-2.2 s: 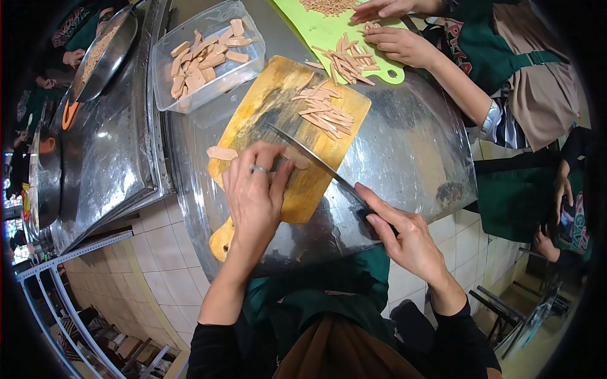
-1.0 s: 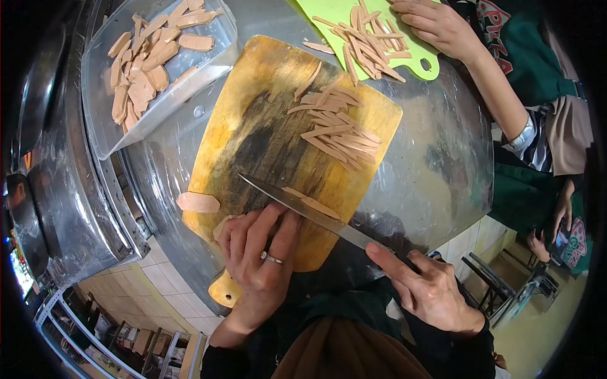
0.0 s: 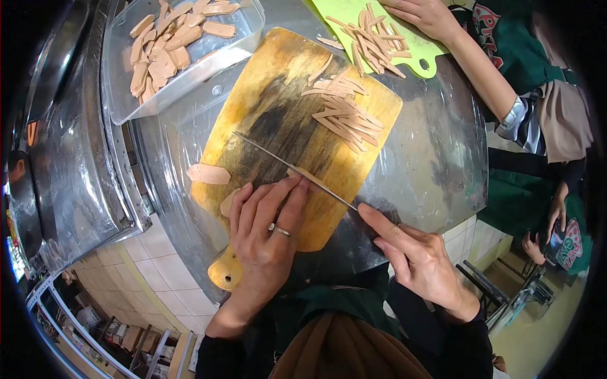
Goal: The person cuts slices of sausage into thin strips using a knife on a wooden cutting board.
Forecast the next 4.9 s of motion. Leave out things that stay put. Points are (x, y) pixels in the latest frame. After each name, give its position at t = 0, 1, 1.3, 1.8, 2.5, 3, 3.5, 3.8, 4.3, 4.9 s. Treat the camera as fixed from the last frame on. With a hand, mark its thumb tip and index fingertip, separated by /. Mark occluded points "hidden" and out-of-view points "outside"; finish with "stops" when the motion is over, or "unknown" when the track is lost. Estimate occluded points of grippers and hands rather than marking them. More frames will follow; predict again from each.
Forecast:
kitchen knife with black handle: (322, 188) (321, 188) (322, 191) (310, 178) (349, 172) (343, 209) (325, 217) (328, 212) (318, 206) (322, 210)
sausage slice: hidden hidden hidden hidden (269, 210) (297, 208) (291, 200) (294, 200) (290, 199) (289, 199)
left hand: (294, 205)/(301, 182) (291, 209)/(298, 187) (289, 206)/(296, 186) (291, 206)/(297, 187) (257, 220)/(254, 207) (296, 222)/(288, 205) (292, 224)/(292, 206) (289, 223)/(291, 207) stops
right hand: (380, 244)/(364, 204) (375, 242)/(361, 205) (375, 245)/(361, 214) (359, 220)/(341, 179) (384, 228)/(377, 194) (379, 253)/(372, 224) (379, 260)/(364, 235) (391, 256)/(369, 230) (384, 242)/(354, 212) (383, 252)/(357, 223)

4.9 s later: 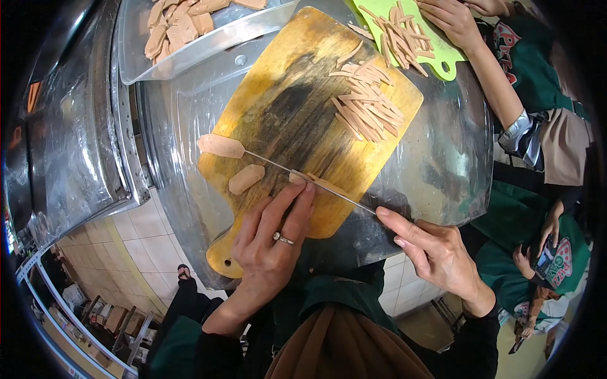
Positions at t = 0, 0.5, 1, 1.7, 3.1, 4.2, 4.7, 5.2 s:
kitchen knife with black handle: (340, 195) (324, 180) (339, 198) (330, 166) (355, 197) (325, 207) (325, 207) (305, 196)
short oval sausage slice: (247, 179) (247, 179) (247, 179) (247, 179) (288, 194) stops
left hand: (300, 206)/(308, 185) (298, 207)/(307, 186) (298, 206)/(306, 189) (294, 207)/(308, 187) (298, 228)/(295, 205) (286, 225)/(286, 197) stops
right hand: (397, 243)/(378, 209) (385, 224)/(366, 189) (396, 244)/(379, 214) (386, 214)/(370, 180) (398, 247)/(389, 216) (381, 256)/(360, 225) (381, 257)/(364, 226) (367, 242)/(342, 210)

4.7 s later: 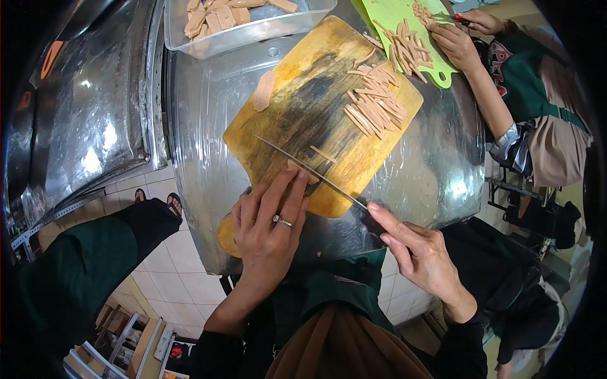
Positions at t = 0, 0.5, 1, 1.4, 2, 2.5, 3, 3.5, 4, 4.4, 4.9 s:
kitchen knife with black handle: (336, 188) (318, 177) (335, 190) (316, 182) (324, 201) (384, 152) (385, 157) (360, 200) (356, 195) (352, 205) (351, 206)
wide oval sausage slice: (264, 91) (264, 91) (264, 91) (264, 91) (264, 91) (272, 81) (300, 128) (330, 183) (324, 175) stops
left hand: (295, 202)/(301, 174) (296, 203)/(300, 177) (298, 201)/(300, 178) (295, 201)/(299, 180) (263, 200)/(259, 189) (273, 68)/(268, 52) (333, 188)/(338, 179) (317, 204)/(328, 183) (311, 203)/(320, 184) stops
right hand: (383, 238)/(371, 203) (371, 224)/(352, 187) (382, 241)/(368, 208) (365, 230)/(348, 196) (373, 246)/(360, 216) (409, 203)/(409, 168) (408, 208)/(408, 174) (395, 246)/(390, 216) (407, 244)/(393, 208) (410, 246)/(391, 210) (408, 247)/(386, 207)

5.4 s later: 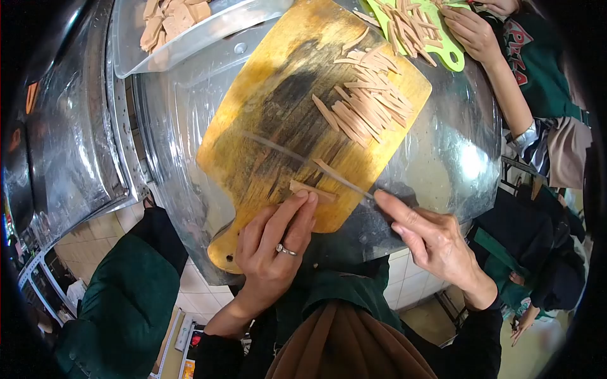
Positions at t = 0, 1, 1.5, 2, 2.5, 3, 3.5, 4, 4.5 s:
kitchen knife with black handle: (334, 176) (319, 185) (324, 206) (307, 151) (318, 212) (375, 123) (376, 124) (386, 131) (382, 124)
handful of sausage slices: hidden hidden hidden hidden hidden outside outside outside (246, 120)
left hand: (301, 219)/(310, 197) (300, 219)/(307, 201) (299, 219)/(306, 203) (300, 215)/(306, 202) (252, 222)/(249, 217) outside outside outside (272, 136)/(267, 106)
right hand: (392, 230)/(377, 197) (384, 235)/(363, 203) (383, 248)/(365, 219) (368, 209)/(344, 171) (379, 249)/(362, 217) (414, 174)/(404, 127) stops

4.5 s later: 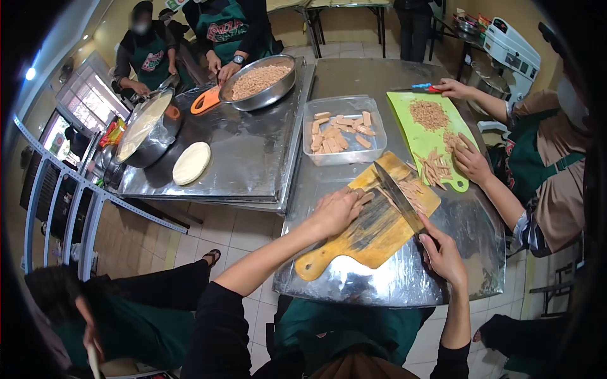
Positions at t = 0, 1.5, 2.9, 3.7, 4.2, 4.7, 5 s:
kitchen knife with black handle: (407, 209) (408, 210) (412, 245) (397, 254) (391, 264) (386, 259) (389, 229)
sausage slice: hidden (387, 231) (391, 237) (385, 240) stops
left hand: (359, 208)/(360, 197) (369, 230)/(365, 225) (379, 260)/(393, 242) (372, 262)/(383, 242) (370, 267)/(379, 249) (369, 265)/(381, 250) (370, 263)/(385, 244)
right hand: (421, 238)/(418, 214) (425, 244)/(423, 217) (428, 281)/(426, 253) (418, 298)/(415, 263) (421, 313)/(411, 270) (412, 304)/(405, 263) (410, 266)/(406, 237)

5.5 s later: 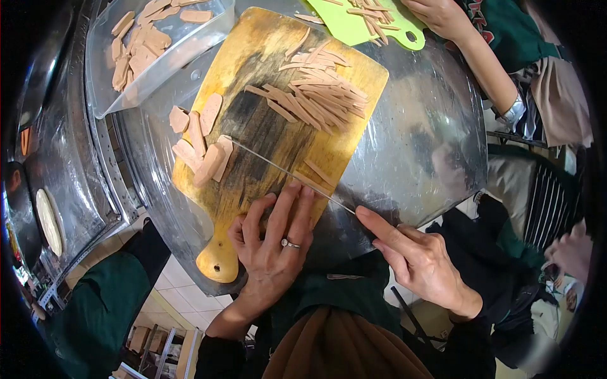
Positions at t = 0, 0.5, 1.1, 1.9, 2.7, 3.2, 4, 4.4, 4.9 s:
kitchen knife with black handle: (321, 192) (316, 192) (322, 192) (316, 160) (330, 149) (326, 159) (330, 185) (325, 191) (332, 202)
narrow sausage slice: (196, 133) (196, 133) (196, 133) (196, 133) (190, 128) (183, 150) (292, 181) stops
left hand: (297, 220)/(306, 191) (294, 216)/(305, 192) (296, 222)/(303, 192) (294, 219)/(299, 194) (202, 127)/(178, 122) (179, 151)/(166, 129) (285, 198)/(273, 174) (288, 193)/(276, 178) (293, 199)/(289, 187)
right hand: (379, 249)/(362, 207) (374, 245)/(353, 206) (375, 246)/(361, 208) (368, 216)/(352, 176) (376, 199)/(364, 160) (373, 210)/(359, 172) (374, 233)/(361, 200) (375, 236)/(360, 204) (387, 251)/(372, 223)

